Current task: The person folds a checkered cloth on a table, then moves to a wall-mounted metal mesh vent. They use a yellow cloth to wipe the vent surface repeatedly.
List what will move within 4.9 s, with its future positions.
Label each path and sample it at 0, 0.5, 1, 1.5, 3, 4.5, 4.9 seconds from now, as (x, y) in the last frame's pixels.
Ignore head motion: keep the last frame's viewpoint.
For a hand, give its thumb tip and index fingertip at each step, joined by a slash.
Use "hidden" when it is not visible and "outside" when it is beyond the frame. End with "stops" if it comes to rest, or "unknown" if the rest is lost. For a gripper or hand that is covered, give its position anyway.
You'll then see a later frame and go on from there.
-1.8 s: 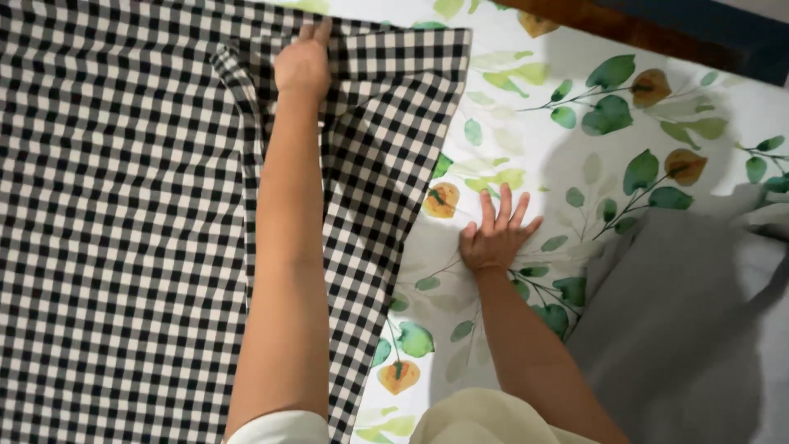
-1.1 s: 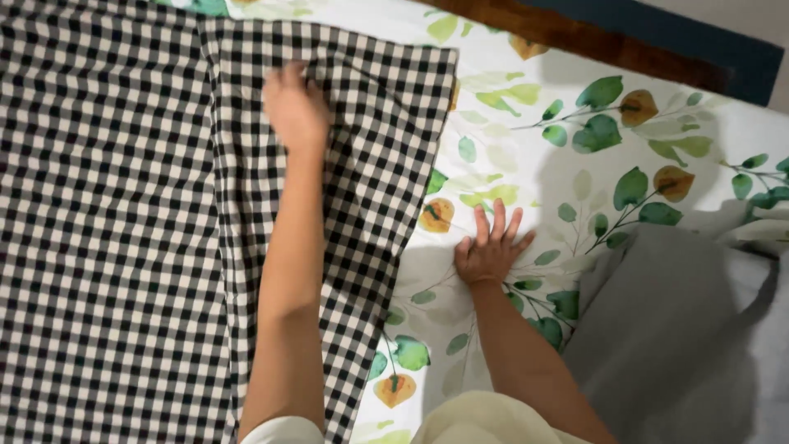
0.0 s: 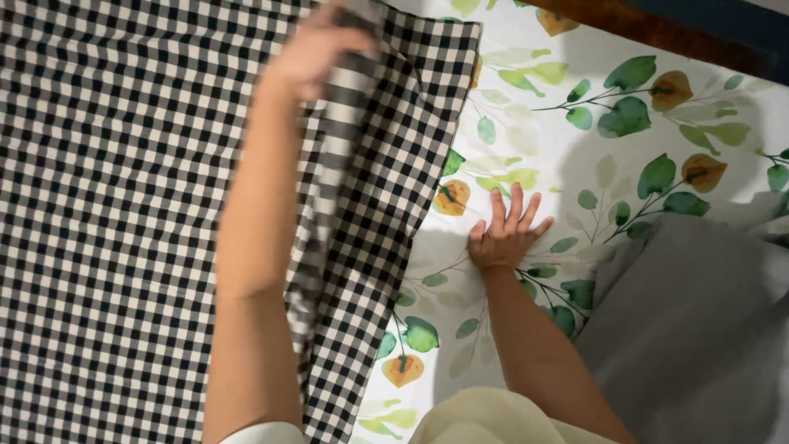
black and white checkered blanket: (185, 222) (181, 231) (172, 259) (184, 266) (176, 336) (117, 431) outside
left hand: (366, 53)/(367, 8) (331, 78)/(325, 44) (313, 185)/(311, 196) (335, 129)/(317, 135) (281, 365)/(257, 346) (249, 337)/(241, 340) (240, 437)/(236, 434)
right hand: (482, 219)/(495, 189) (480, 222)/(493, 193) (479, 221)/(494, 189) (478, 219)/(494, 189) (490, 219)/(499, 189) (371, 370)/(385, 377) (370, 365)/(390, 368)

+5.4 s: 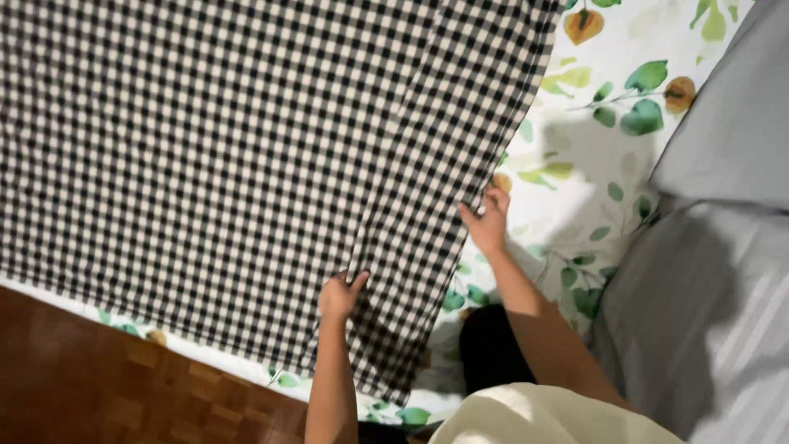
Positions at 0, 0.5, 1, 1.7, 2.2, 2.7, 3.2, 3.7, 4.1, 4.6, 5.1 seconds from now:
black and white checkered blanket: (247, 154) (208, 192) (201, 165) (225, 180) (216, 181) (259, 102) stops
left hand: (367, 276)/(351, 281) (344, 353)/(338, 353) (344, 340)/(342, 339) (348, 344)/(343, 355) (344, 351)/(342, 365) (324, 415)/(326, 415) (277, 425)/(283, 420) outside outside outside outside
right hand: (457, 209)/(479, 199) (419, 305)/(460, 293) (428, 292)/(476, 280) (407, 375)/(419, 377) (407, 379)/(415, 392) outside/(426, 434) outside outside outside outside outside

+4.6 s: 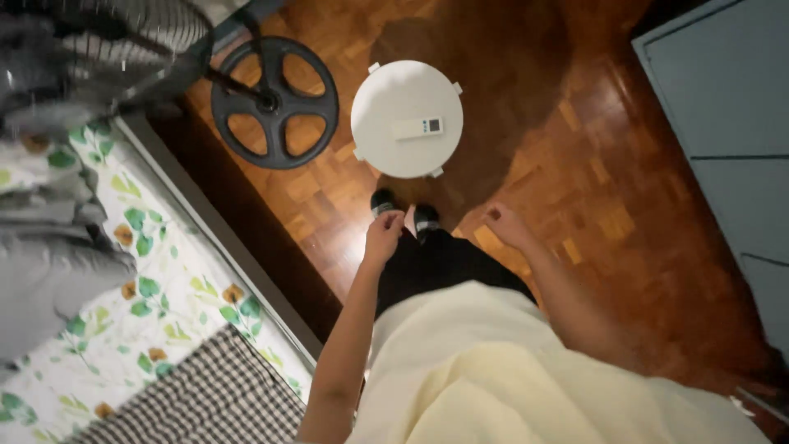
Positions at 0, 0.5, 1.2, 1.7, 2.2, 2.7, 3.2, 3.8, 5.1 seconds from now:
white remote control: (418, 127) (418, 127) (418, 165) (391, 225) (308, 300) (235, 375) (198, 399) outside outside
left hand: (401, 219)/(402, 215) (380, 170)/(377, 167) (418, 184)/(406, 151) (400, 239)/(387, 234) (322, 300)/(320, 302) (244, 367)/(254, 367) (209, 384)/(222, 386) (106, 435)/(123, 436) (183, 390)/(182, 401)
right hand: (482, 219)/(486, 213) (427, 149)/(426, 120) (425, 179)/(424, 156) (403, 218)/(381, 215) (301, 291)/(294, 299) (232, 366)/(223, 375) (173, 386)/(149, 378) (191, 367)/(155, 351) (174, 387)/(148, 378)

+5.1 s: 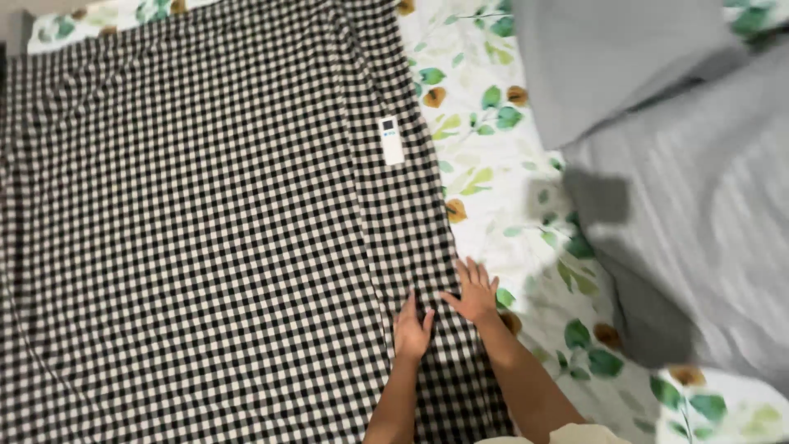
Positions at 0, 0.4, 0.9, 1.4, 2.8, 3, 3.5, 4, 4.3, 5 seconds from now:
left hand: (432, 309)/(412, 289) (476, 428)/(456, 391) outside outside outside outside outside outside outside outside
right hand: (438, 295)/(457, 261) outside/(512, 436) outside outside outside outside outside outside outside outside

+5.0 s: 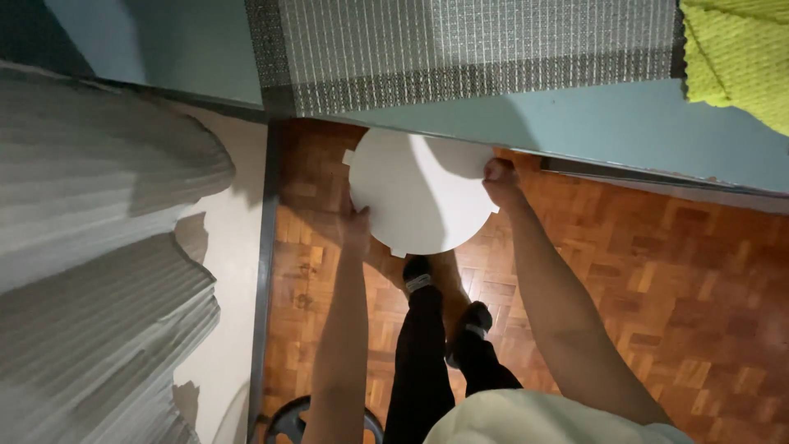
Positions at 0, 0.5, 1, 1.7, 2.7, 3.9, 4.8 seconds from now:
round white stool: (423, 185) (413, 187) (409, 172) (408, 164) (426, 165) hidden hidden
yellow-green cloth: (740, 59) (740, 59) (740, 59) (740, 59) (617, 71) (466, 112) (455, 55)
left hand: (372, 208)/(344, 182) (400, 243)/(378, 214) (340, 206)/(355, 195) (419, 215)/(386, 196) (511, 248)/(493, 212) (456, 100)/(442, 89) outside
right hand: (484, 183)/(485, 175) (438, 238)/(455, 209) (445, 209)/(455, 180) (418, 221)/(431, 197) (779, 90)/outside (587, 17)/outside outside

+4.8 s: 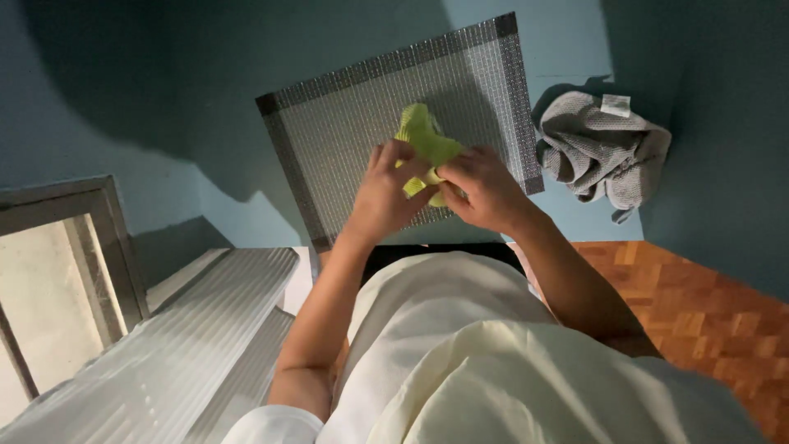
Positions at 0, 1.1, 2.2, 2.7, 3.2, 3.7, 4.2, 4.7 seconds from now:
yellow-green cloth: (425, 150) (434, 153) (431, 104) (424, 144) (423, 131) (425, 128) (376, 137) (377, 140)
left hand: (435, 191)/(427, 172) (442, 206)/(424, 179) (328, 203)/(323, 187) (355, 186)/(338, 202) (343, 122)/(313, 116) (358, 181)/(345, 190) (340, 178)/(337, 179) (337, 179)/(320, 169)
right hand: (443, 186)/(441, 180) (438, 177)/(436, 167) (579, 160)/(601, 147) (519, 151)/(520, 159) (500, 97)/(533, 79) (488, 144)/(503, 136) (357, 172)/(361, 167) (364, 207)/(353, 180)

